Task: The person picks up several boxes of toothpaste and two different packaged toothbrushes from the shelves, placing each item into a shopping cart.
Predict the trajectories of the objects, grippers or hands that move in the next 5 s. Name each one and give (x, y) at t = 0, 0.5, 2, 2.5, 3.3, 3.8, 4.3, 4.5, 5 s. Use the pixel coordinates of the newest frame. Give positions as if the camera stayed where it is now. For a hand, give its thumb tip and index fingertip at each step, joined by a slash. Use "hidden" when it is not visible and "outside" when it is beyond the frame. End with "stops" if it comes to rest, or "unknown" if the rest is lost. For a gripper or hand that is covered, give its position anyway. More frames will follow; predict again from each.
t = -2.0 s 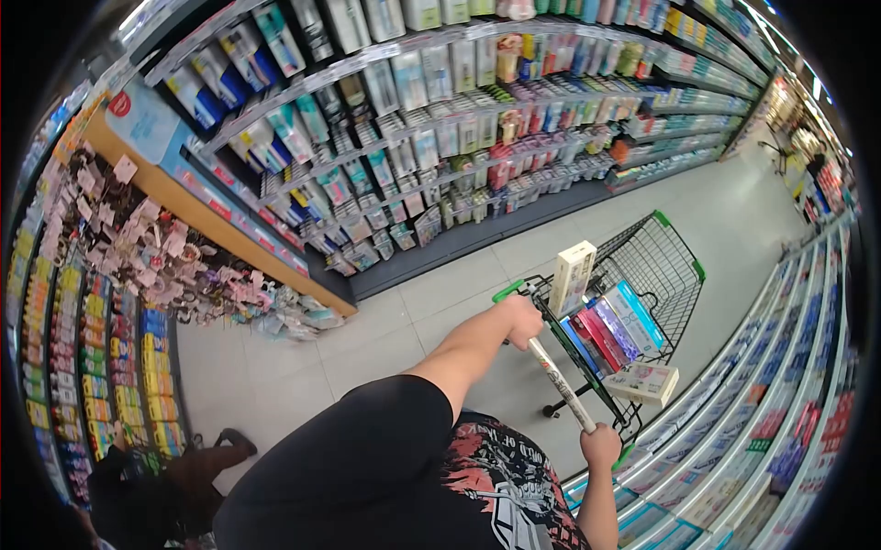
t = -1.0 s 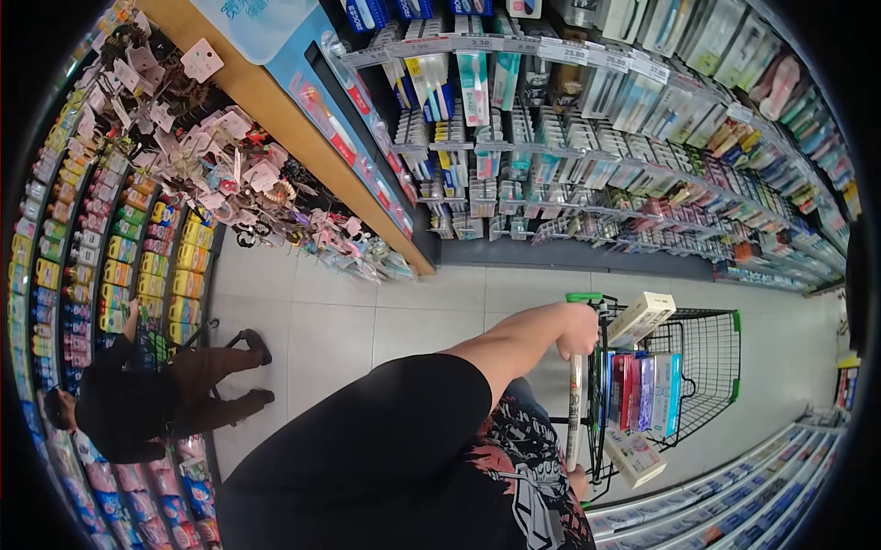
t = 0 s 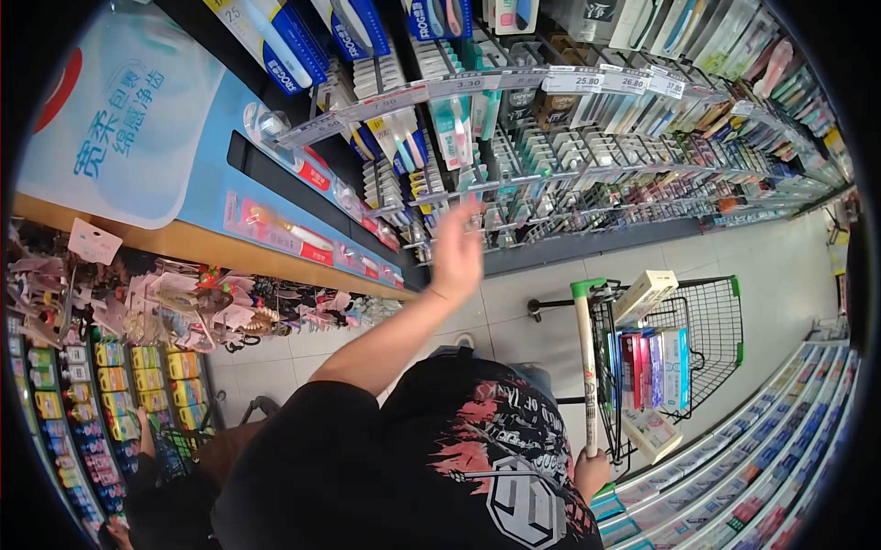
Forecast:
black wire shopping cart with green trim: (661, 357) (650, 358) (654, 370) (667, 411) (643, 387) (643, 369) stops
white and blue toothbrush pack with yellow label: (398, 142) (402, 139) (544, 337) (577, 429) (619, 438) stops
left hand: (470, 231)/(474, 207) (382, 148)/(380, 147) (549, 314)/(542, 323) (600, 408)/(598, 397) (559, 319)/(551, 293) (554, 310)/(543, 291) (558, 299)/(553, 278) (567, 201)/(559, 181) (575, 91)/(549, 78)
right hand: (585, 450)/(590, 459) (570, 445)/(574, 455) (548, 463)/(553, 471) (608, 467)/(609, 455) (643, 455)/(649, 458) (553, 451)/(548, 459) stops

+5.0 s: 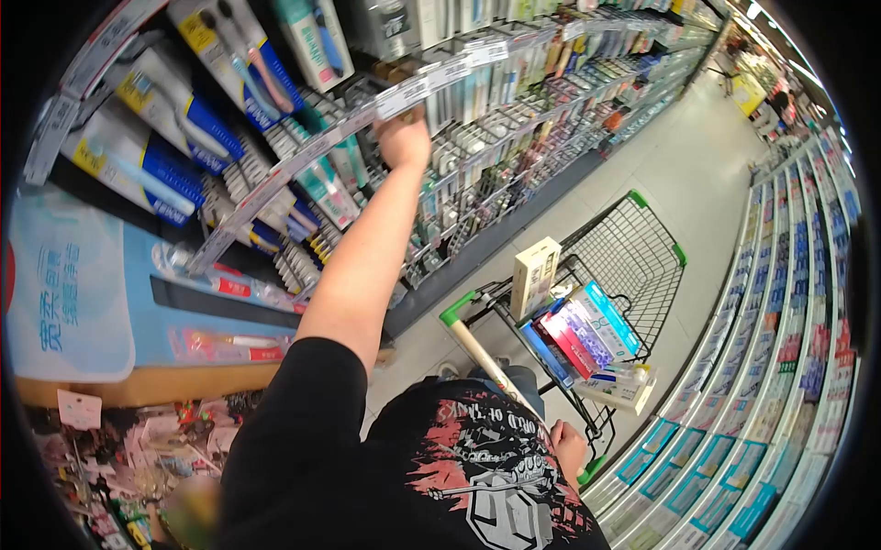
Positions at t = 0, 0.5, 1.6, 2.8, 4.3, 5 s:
black wire shopping cart with green trim: (595, 309) (614, 312) (646, 320) (615, 321) (621, 307) (637, 296)
brown and gold toothbrush pack: (401, 117) (443, 136) (626, 402) (641, 383) (674, 355) (674, 355)
left hand: (419, 105)/(392, 104) (430, 114)/(418, 110) (581, 397)/(603, 371) (516, 326)/(511, 308) (546, 375)/(509, 357) (590, 360)/(555, 343)
right hand: (559, 422)/(559, 436) (558, 425)/(555, 437) (606, 407)/(614, 397) (624, 383)/(642, 381) (584, 441)/(584, 441) (614, 417)/(616, 417)

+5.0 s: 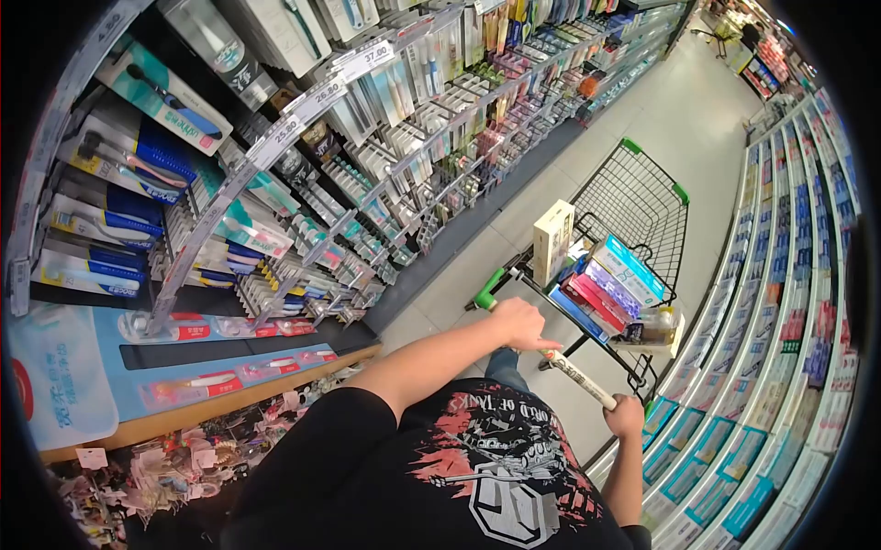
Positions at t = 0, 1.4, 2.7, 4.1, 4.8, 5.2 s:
black wire shopping cart with green trim: (614, 268) (641, 205) (642, 186) (634, 157) (636, 154) (643, 152)
left hand: (559, 351)/(520, 335) (603, 266)/(566, 259) (600, 232)/(567, 228) (540, 83)/(531, 76) (490, 40)/(488, 41) (499, 37)/(498, 41)
right hand: (608, 407)/(611, 407) (628, 318)/(630, 309) (634, 285)/(641, 285) (641, 250)/(645, 251) (647, 244)/(651, 242) (655, 239)/(658, 237)

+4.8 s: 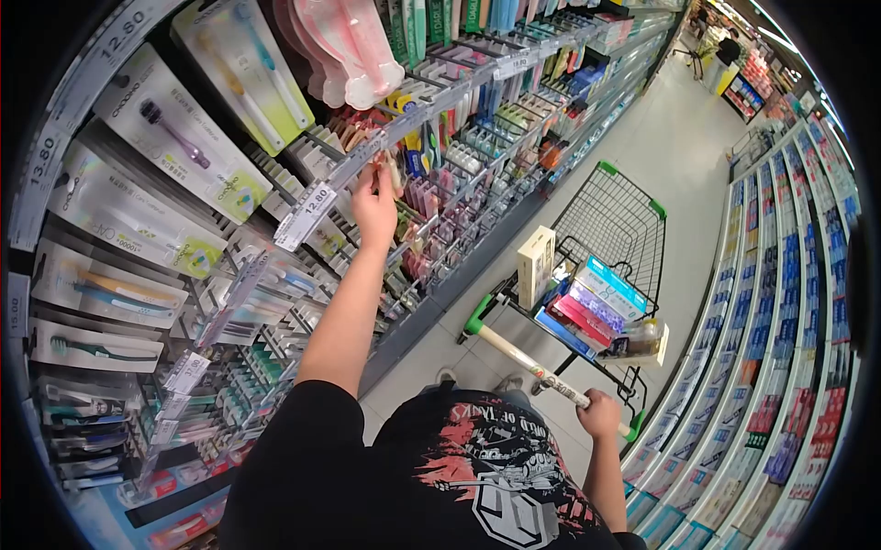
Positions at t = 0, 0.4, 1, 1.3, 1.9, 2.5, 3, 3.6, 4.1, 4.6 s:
black wire shopping cart with green trim: (595, 278) (604, 272) (617, 274) (635, 272) (635, 272) (635, 272) (635, 272) (629, 264) stops
red cartoon children's toothbrush pack: (384, 168) (399, 172) (520, 282) (620, 332) (602, 250) (569, 256) (566, 249) (580, 237) stops
left hand: (385, 170)/(386, 167) (393, 173)/(397, 173) (505, 288)/(507, 287) (600, 337)/(609, 329) (532, 327)/(532, 312) (423, 432)/(411, 430) (452, 448)/(443, 444) (436, 446)/(430, 443) (442, 440)/(438, 438) (451, 355)/(443, 364)
right hand: (581, 406)/(587, 402) (593, 397)/(598, 394) (593, 392)/(602, 371) (637, 348)/(641, 311) (620, 229)/(616, 226) (576, 240)/(575, 241) (575, 237)/(569, 229) (600, 358)/(594, 353) (592, 369)/(586, 373) (601, 375)/(598, 378)

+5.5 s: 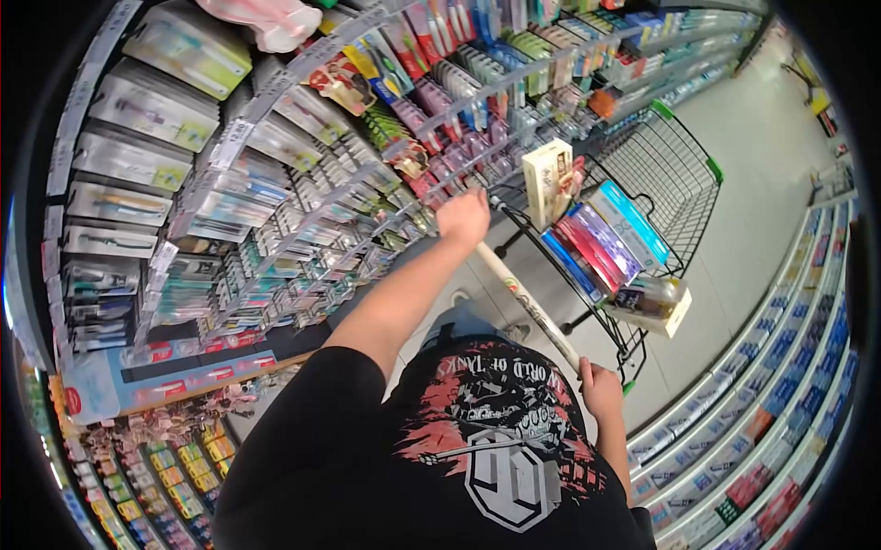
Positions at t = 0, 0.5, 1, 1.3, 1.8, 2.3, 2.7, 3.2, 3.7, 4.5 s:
black wire shopping cart with green trim: (613, 227) (617, 217) (626, 212) (626, 209) (625, 208) (619, 209) (624, 197) (624, 197) (625, 213) (625, 216)
yellow and blue twin toothbrush pack: (379, 69) (379, 69) (379, 69) (379, 69) (368, 71) (393, 76) (492, 141) (519, 208) (546, 167) (560, 174)
left hand: (484, 193)/(473, 202) (496, 188)/(487, 200) (517, 193)/(498, 194) (490, 179)/(481, 192) (365, 71)/(355, 68) (378, 76)/(380, 72) (475, 151)/(479, 146) (501, 176)/(507, 175) (547, 161)/(538, 156) (561, 173)/(550, 164)
right hand: (583, 360)/(588, 379) (557, 337)/(576, 337) (564, 333)/(575, 334) (562, 337)/(576, 329) (556, 324)/(567, 320) (553, 326)/(564, 323) (555, 272)/(572, 252) (556, 258)/(559, 247) (583, 322)/(581, 330) (581, 321)/(577, 333)

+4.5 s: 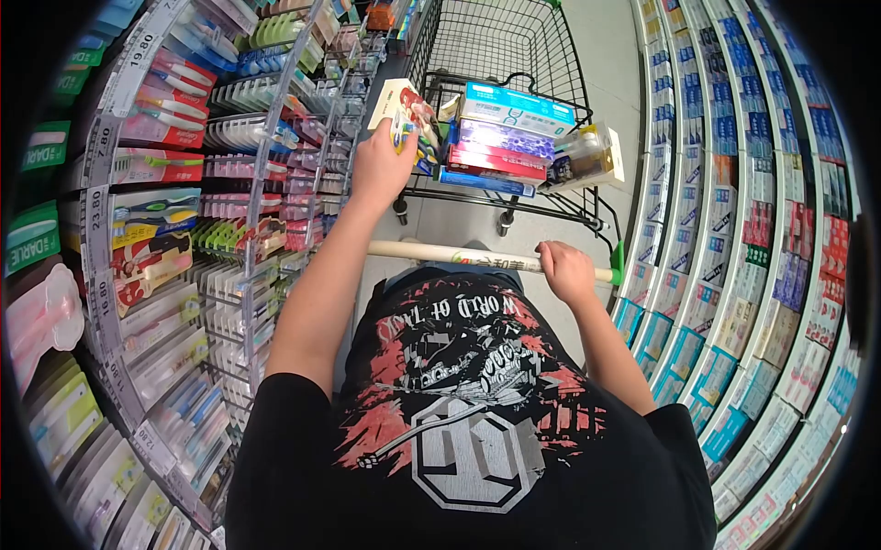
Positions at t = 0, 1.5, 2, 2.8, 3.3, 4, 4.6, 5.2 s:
black wire shopping cart with green trim: (502, 117) (494, 107) (491, 108) (511, 67) (523, 47) (529, 12) (525, 12) (525, 18)
yellow and blue twin toothbrush pack: (416, 137) (492, 25) stops
left hand: (415, 134)/(395, 133) (400, 121)/(368, 104) (381, 180)/(362, 192) (394, 123)/(387, 133) (422, 89)/(412, 100) (433, 40)/(423, 53) (199, 61)/(178, 73) (203, 55)/(198, 63)
right hand: (542, 246)/(545, 256) (531, 252)/(539, 256) (532, 270)/(538, 266) (552, 228)/(558, 223) (571, 189)/(577, 186) (578, 128)/(585, 128) (575, 125)/(585, 124) (575, 131)/(585, 131)

